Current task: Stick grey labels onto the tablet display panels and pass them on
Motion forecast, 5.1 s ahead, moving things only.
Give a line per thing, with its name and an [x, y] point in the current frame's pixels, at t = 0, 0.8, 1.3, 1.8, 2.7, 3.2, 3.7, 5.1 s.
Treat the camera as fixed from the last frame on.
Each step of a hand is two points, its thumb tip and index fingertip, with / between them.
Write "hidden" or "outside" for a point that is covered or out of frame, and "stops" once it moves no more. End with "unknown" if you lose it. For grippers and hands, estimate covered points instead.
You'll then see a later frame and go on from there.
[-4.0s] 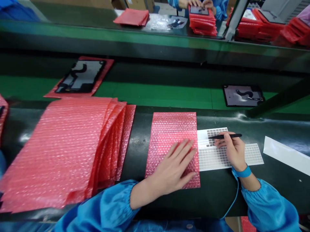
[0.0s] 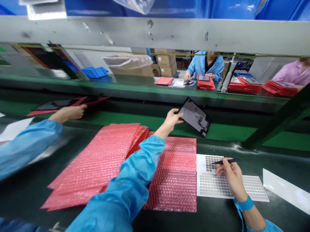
black tweezers: [226, 162] [220, 160] [203, 152] [202, 152] [203, 152] [203, 153] [203, 151] [217, 175]
tablet display panel: [195, 117] [175, 170] [177, 168] stops
small grey label: [211, 164] [208, 166] [191, 161] stops
left hand: [183, 112]/[182, 111] [172, 148]/[169, 141] [193, 184]/[193, 170] [193, 182]/[192, 168] [193, 182]/[193, 167] [193, 181]/[193, 165] [194, 181]/[193, 164] [204, 210]/[202, 189]
right hand: [223, 158]/[222, 160] [217, 158]/[218, 161] [199, 150]/[201, 153] [198, 151]/[200, 154] [198, 152]/[199, 154] [198, 152]/[199, 154] [199, 150]/[201, 152] [210, 177]/[210, 174]

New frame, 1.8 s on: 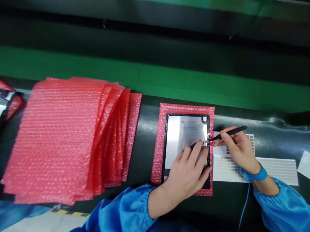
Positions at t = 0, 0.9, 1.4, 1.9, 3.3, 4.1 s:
black tweezers: [228, 133] [229, 134] [228, 134] [230, 133] [243, 162] [243, 160]
left hand: [208, 165]/[207, 148] [208, 164]/[208, 146] [209, 164]/[208, 145] [209, 163]/[208, 144] [222, 195]/[218, 171] [220, 193]/[219, 170]
right hand: [222, 133]/[221, 133] [221, 133]/[220, 133] [221, 133]/[220, 133] [224, 132]/[223, 131] [232, 162]/[231, 158] [234, 160]/[233, 157]

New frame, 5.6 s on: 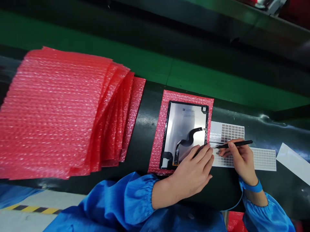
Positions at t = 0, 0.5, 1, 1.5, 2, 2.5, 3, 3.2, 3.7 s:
black tweezers: [234, 144] [223, 130] [187, 114] [187, 115] [188, 115] [188, 115] [210, 114] [241, 121] [243, 135]
small grey label: [215, 148] [200, 134] [169, 120] [169, 121] [169, 121] [171, 121] [168, 123] [168, 123] hidden
left hand: [213, 175]/[214, 156] [174, 138]/[176, 134] [165, 131]/[167, 123] [164, 131]/[167, 123] [164, 131]/[167, 123] [165, 132]/[171, 121] [161, 129]/[161, 124] [159, 132]/[158, 135] [172, 126]/[164, 116]
right hand: [229, 143]/[228, 143] [218, 126]/[218, 128] [179, 110]/[183, 114] [179, 111]/[182, 115] [179, 112]/[181, 115] [178, 113]/[181, 115] [206, 107]/[207, 111] [236, 115]/[234, 117] [239, 133]/[236, 132]

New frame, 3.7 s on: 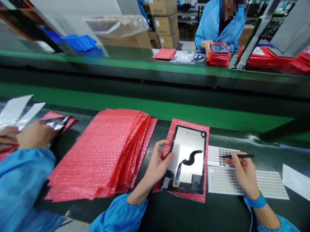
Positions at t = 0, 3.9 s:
pink bubble wrap bag: [185, 159] [141, 91]
tablet display panel: [186, 159] [141, 89]
left hand: [174, 152]/[168, 144] [201, 187]/[205, 167]

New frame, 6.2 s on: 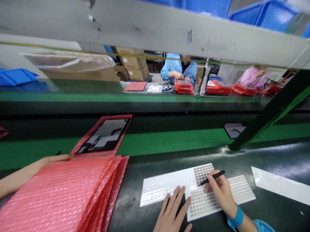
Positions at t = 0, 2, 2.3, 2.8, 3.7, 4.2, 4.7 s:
black tweezers: [212, 178] [212, 173] [212, 174] [212, 170] [212, 174] stops
pink bubble wrap bag: [53, 197] [69, 226] [144, 214] [164, 208] [163, 212] stops
left hand: [184, 217]/[192, 196] [64, 215]/[72, 206] [125, 216]/[132, 202] [170, 205]/[171, 188] [204, 221]/[198, 190] stops
right hand: [209, 174]/[208, 176] [206, 175]/[207, 174] [207, 173]/[207, 174] [207, 169]/[207, 170] [206, 174]/[208, 177] stops

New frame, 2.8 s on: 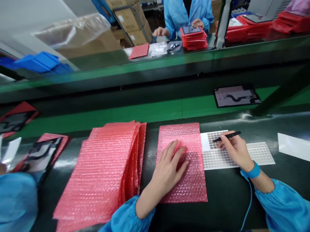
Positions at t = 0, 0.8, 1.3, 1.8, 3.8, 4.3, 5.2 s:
black tweezers: [227, 137] [227, 140] [226, 140] [225, 139] hidden [234, 135] [209, 137]
tablet display panel: [236, 96] [236, 96] [236, 96] [236, 96] [195, 117] [182, 159] [180, 158]
small grey label: hidden hidden [212, 149] [212, 149] hidden [224, 144] [196, 148]
left hand: [186, 161]/[185, 149] [216, 174]/[211, 152] [215, 174]/[210, 152] [216, 173]/[211, 152] [160, 92]/[153, 88] [172, 129]/[166, 123] [199, 164]/[199, 154]
right hand: [221, 136]/[221, 137] [220, 140]/[222, 143] stops

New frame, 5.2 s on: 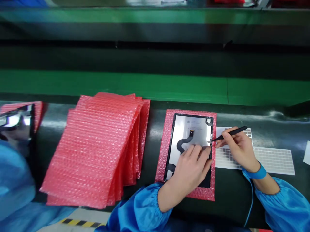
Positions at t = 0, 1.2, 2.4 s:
black tweezers: [230, 133] [229, 134] [244, 148]
left hand: [210, 159]/[210, 148] [210, 159]/[211, 143] [217, 174]/[220, 160]
right hand: [223, 132]/[223, 134] [222, 134]/[221, 135] [235, 146]/[234, 146]

